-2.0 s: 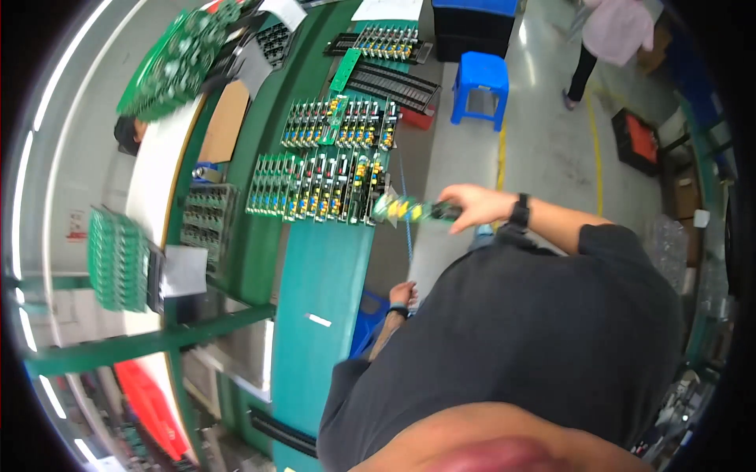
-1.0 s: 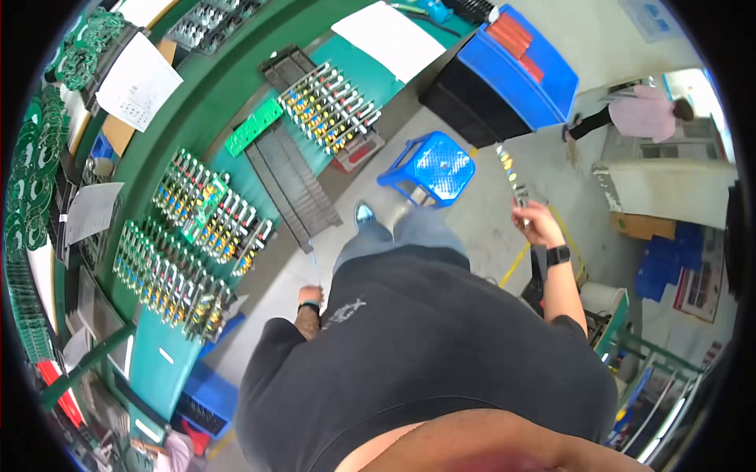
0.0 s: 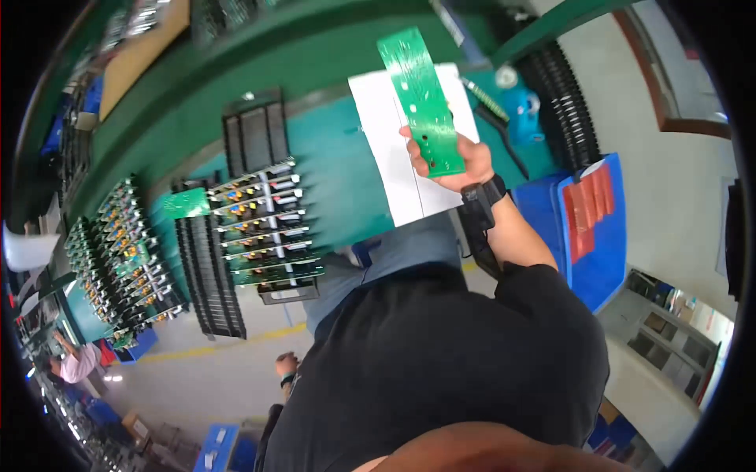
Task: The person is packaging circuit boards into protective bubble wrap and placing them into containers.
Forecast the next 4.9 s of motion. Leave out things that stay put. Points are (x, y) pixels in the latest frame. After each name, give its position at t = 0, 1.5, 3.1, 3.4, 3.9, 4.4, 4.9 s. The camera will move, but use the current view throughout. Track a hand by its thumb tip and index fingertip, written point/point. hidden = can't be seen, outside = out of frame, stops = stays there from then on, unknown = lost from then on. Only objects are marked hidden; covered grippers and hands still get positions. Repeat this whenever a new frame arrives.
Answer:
long green circuit board: (422, 104) (412, 297) (437, 251) (452, 266) (455, 266) (451, 265) (448, 265)
left hand: (290, 349)/(292, 350) (362, 283)/(415, 262) (403, 236)/(447, 207) (421, 254)/(466, 224) (425, 249)/(469, 221) (405, 248)/(464, 234) (401, 249)/(462, 235)
right hand: (467, 147)/(405, 123) (454, 289)/(403, 311) (484, 208)/(479, 210) (486, 213)/(481, 209) (504, 226)/(483, 202) (465, 252)/(446, 195) (454, 246)/(440, 189)

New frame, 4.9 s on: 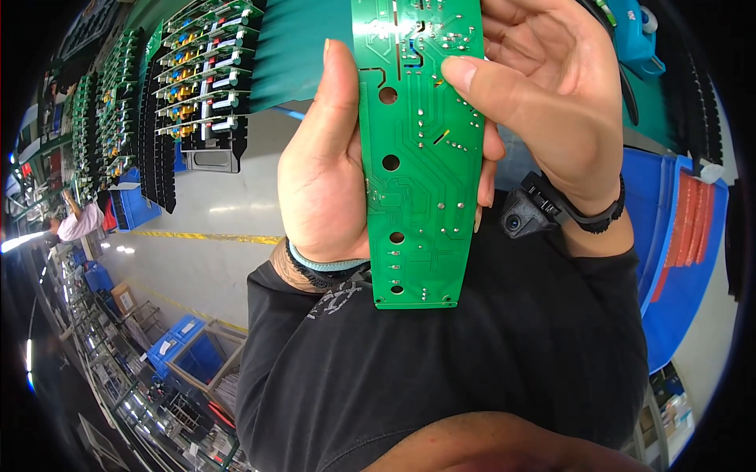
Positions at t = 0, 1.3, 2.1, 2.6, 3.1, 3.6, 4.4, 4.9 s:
long green circuit board: (423, 142) (426, 141) (425, 148) (371, 133) (360, 127) (360, 137) (364, 135) (369, 126)
left hand: (301, 56)/(485, 70) (305, 67)/(471, 71) (333, 69)/(479, 69) (281, 49)/outside (266, 43)/outside (251, 31)/outside (263, 41)/(393, 8) (268, 37)/(372, 21)
right hand: (431, 45)/outside (437, 54)/outside (434, 78)/outside (657, 391)/(660, 366) (656, 389)/(662, 367) (657, 389)/(659, 368) (443, 182)/(447, 10) (415, 194)/(405, 57)

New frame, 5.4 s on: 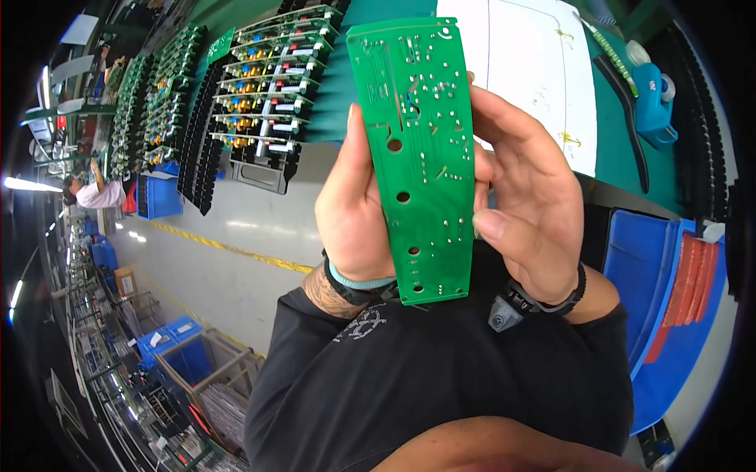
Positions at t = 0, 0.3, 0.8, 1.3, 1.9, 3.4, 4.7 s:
long green circuit board: (422, 159) (431, 165) (437, 171) (454, 170) (462, 145) (563, 80) (555, 84)
left hand: (335, 108)/(454, 79) (331, 124)/(473, 91) (340, 129)/(467, 95) (358, 126)/(474, 102) (433, 126)/(461, 92) (353, 138)/(373, 131) (537, 56)/(541, 63)
right hand: (482, 224)/(476, 80) (498, 216)/(494, 99) (494, 221)/(500, 116) (495, 205)/(495, 118) (456, 222)/(475, 100) (575, 87)/(551, 78) (576, 94)/(553, 88)

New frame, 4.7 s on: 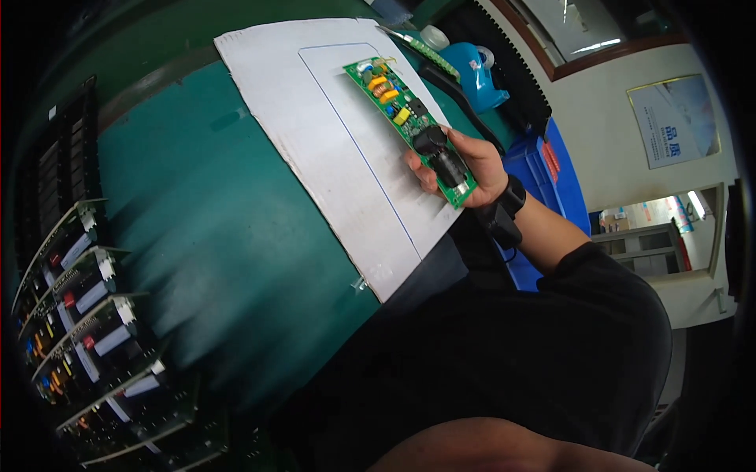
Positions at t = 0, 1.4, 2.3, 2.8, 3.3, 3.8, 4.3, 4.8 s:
long green circuit board: (411, 124) (404, 124) (415, 118) (388, 109) (531, 194) (547, 243) (538, 360) (533, 328)
pink bubble wrap sheet: hidden hidden hidden hidden (348, 327) outside outside (575, 396)
left hand: (295, 96)/(298, 101) (350, 38)/(332, 33) (341, 17)/(324, 11) (255, 261)/(241, 258) (341, 378)/(337, 376) (443, 447)/(411, 459) outside (593, 418)/(601, 435)
right hand: (450, 126)/(403, 129) (440, 122)/(394, 130) (452, 112)/(405, 120) (433, 103)/(389, 113) (549, 181)/(513, 180) (567, 246)/(518, 258) (559, 326)/(513, 386) (551, 298)/(507, 366)

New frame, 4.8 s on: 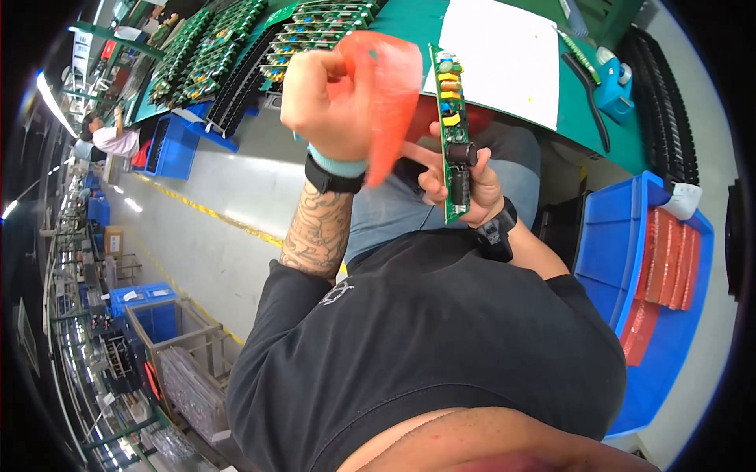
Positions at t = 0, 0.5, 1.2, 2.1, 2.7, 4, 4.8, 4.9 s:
long green circuit board: (452, 132) (589, 89) (608, 118) (621, 122) (709, 121) (540, 110) (645, 147) (635, 131)
pink bubble wrap sheet: (387, 100) (490, 121) (312, 104) (539, 126) (607, 100) (482, 150) (578, 117) (566, 105)
left hand: (365, 60)/(347, 67) (423, 116)/(419, 79) (359, 97)/(343, 83) (505, 138)/(498, 127) (494, 189)/(500, 173) (421, 44)/(472, 38) (520, 189)/(542, 126) (519, 175)/(530, 116)
right hand: (491, 147)/(416, 130) (627, 133)/(552, 88) (628, 148)/(584, 109) (643, 146)/(606, 106) unknown

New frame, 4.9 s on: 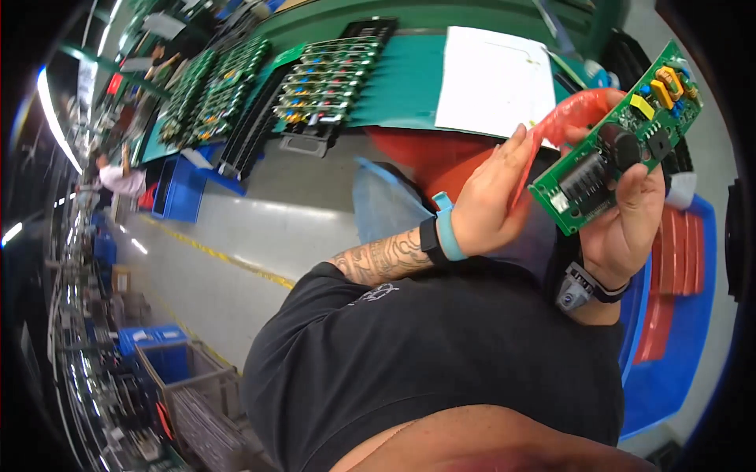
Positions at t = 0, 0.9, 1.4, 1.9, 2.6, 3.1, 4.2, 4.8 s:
long green circuit board: (622, 139) (547, 85) (581, 90) (528, 78) (512, 127) (513, 100) (500, 104) (496, 116)
pink bubble wrap sheet: (561, 127) (475, 122) (489, 110) (502, 132) (479, 136) (494, 125) (496, 132) (491, 134)
left hand: (526, 198)/(530, 142) (468, 110)/(482, 100) (461, 139)/(478, 124) (463, 125)/(471, 120) (455, 131)/(443, 116) (468, 131)/(479, 109) (477, 139)/(467, 116) (477, 140)/(453, 106)
right hand: (646, 176)/(602, 98) (558, 89)/(542, 78) (589, 90)/(567, 85) (527, 65)/(518, 74) (513, 110)/(504, 121) (507, 92)/(507, 103) (514, 115)/(498, 84) (509, 129)/(500, 102)

